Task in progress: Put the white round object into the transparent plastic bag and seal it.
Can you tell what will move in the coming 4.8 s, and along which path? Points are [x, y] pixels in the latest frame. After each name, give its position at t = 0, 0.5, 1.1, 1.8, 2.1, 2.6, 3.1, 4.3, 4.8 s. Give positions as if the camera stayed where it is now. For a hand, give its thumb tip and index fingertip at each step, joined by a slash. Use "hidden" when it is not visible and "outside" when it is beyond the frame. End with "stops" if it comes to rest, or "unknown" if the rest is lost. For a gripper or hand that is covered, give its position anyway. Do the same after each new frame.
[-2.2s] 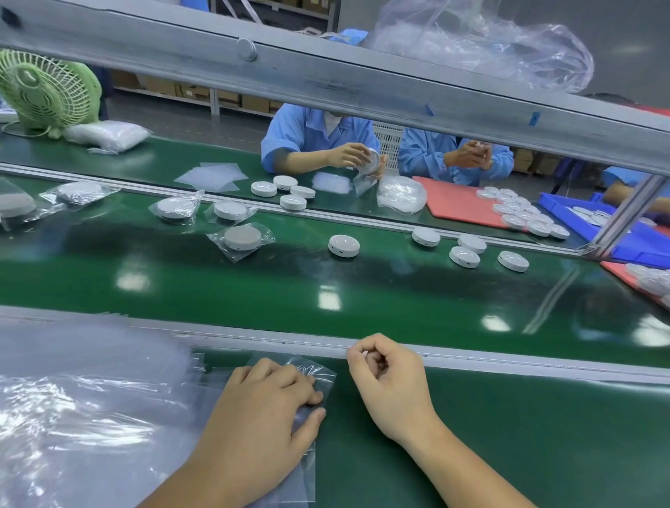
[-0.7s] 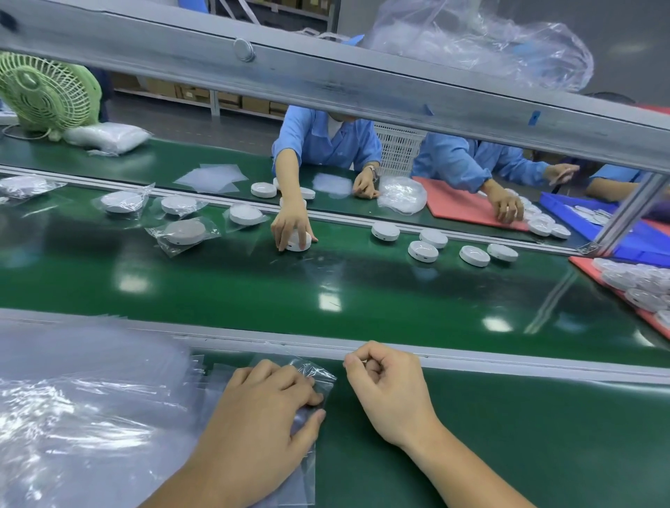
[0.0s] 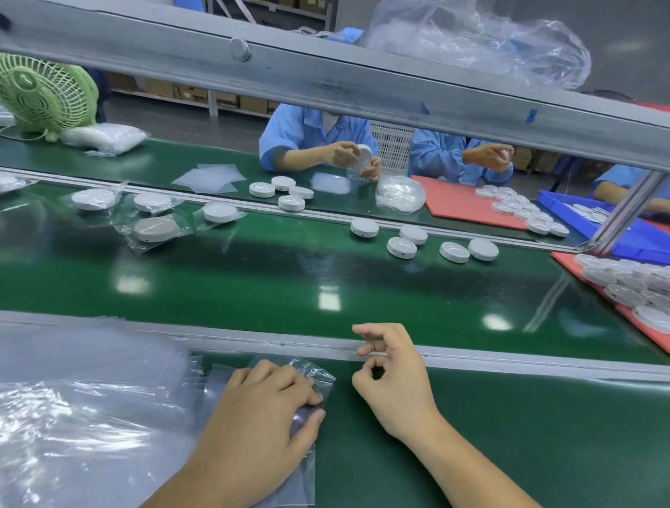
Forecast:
right hand: [368, 371]/[352, 333] [372, 373]/[349, 345] [371, 374]/[349, 351] [376, 375]/[351, 352] stops

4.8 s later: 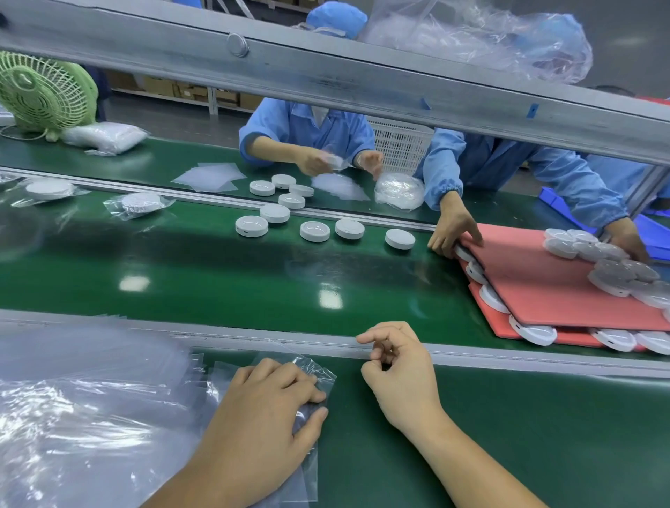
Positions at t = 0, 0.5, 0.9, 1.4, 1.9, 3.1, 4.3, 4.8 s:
right hand: [376, 368]/[355, 345] [375, 369]/[353, 348] [379, 373]/[352, 351] [379, 368]/[353, 348] [377, 369]/[353, 352] [366, 359]/[350, 352] stops

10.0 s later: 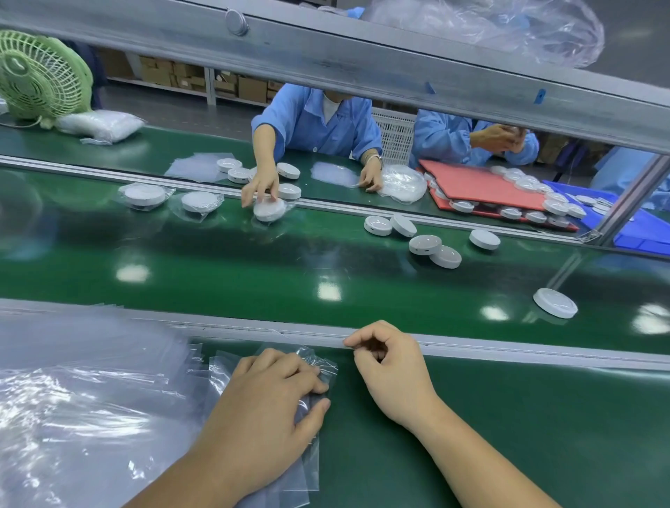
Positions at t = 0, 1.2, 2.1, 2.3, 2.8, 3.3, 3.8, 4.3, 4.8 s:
white round disc: [555, 303] [555, 303] [555, 303] [555, 303] [555, 303] [555, 303] [555, 303] [400, 282] [378, 279]
left hand: [327, 401]/[325, 395] [327, 400]/[325, 393] [326, 401]/[326, 394] [327, 400]/[327, 392] [330, 403]/[329, 393] [329, 403]/[328, 400] [329, 394]/[334, 378] [326, 393]/[327, 394] [322, 370]/[323, 374]
right hand: [361, 352]/[345, 348] [363, 353]/[345, 348] [362, 352]/[344, 347] [362, 351]/[345, 347] [362, 351]/[345, 348] [363, 354]/[345, 348] [360, 349]/[346, 338] [404, 289]/[408, 274] [375, 286]/[386, 269]

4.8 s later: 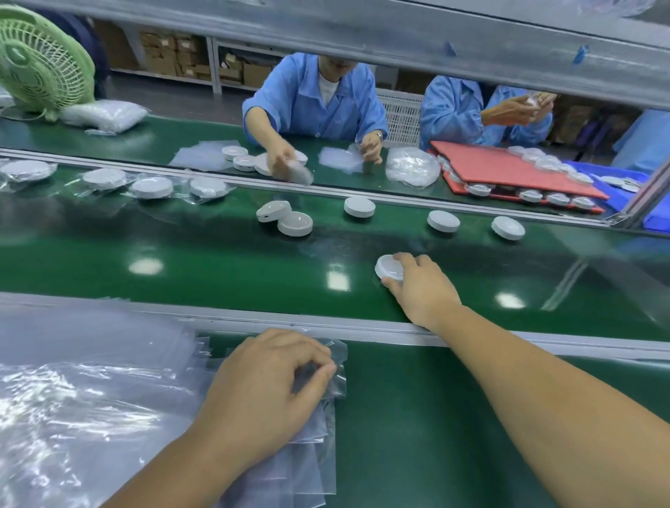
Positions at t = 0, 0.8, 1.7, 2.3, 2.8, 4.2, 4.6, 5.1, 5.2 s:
white round disc: [392, 268] [368, 360] [343, 353] [340, 374] [342, 403] [131, 214] stops
small transparent plastic bag: [327, 369] [321, 357] [342, 397] [332, 411] [337, 407] [131, 215] stops
left hand: [333, 366]/[334, 369] [340, 354]/[336, 335] [370, 385]/[344, 318] [355, 363]/[333, 346] [340, 352]/[320, 345] [326, 362]/[279, 380] [297, 357]/[327, 397] [331, 344]/[281, 380] [315, 341]/[265, 380]
right hand: [388, 275]/[399, 257] [376, 347]/[366, 322] [364, 354]/[363, 331] [364, 356]/[368, 378] [334, 386]/[351, 379] [403, 305]/[425, 346] [437, 324]/[414, 331] [403, 314]/[448, 339] [409, 317]/[449, 340]

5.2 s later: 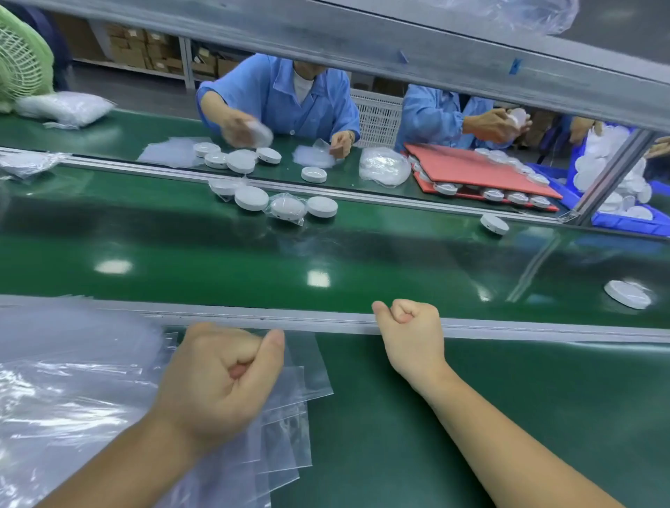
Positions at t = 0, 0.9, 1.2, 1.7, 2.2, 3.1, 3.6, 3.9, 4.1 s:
pile of transparent plastic bags: [96, 404] [96, 404] [74, 444] [67, 432] [70, 427] [62, 409] stops
left hand: [280, 328]/[231, 367] [308, 369]/[307, 322] outside/[185, 387] [167, 482]/[159, 367] outside/[113, 402] [283, 373]/[280, 363] [280, 385]/[276, 382] [279, 378]/[279, 368] [283, 375]/[274, 370]
right hand: [375, 308]/[411, 327] [326, 337]/[340, 337] outside/[225, 381] [220, 458]/[234, 382] [221, 457]/[229, 383] [286, 373]/[281, 353] [285, 374]/[277, 367] stops

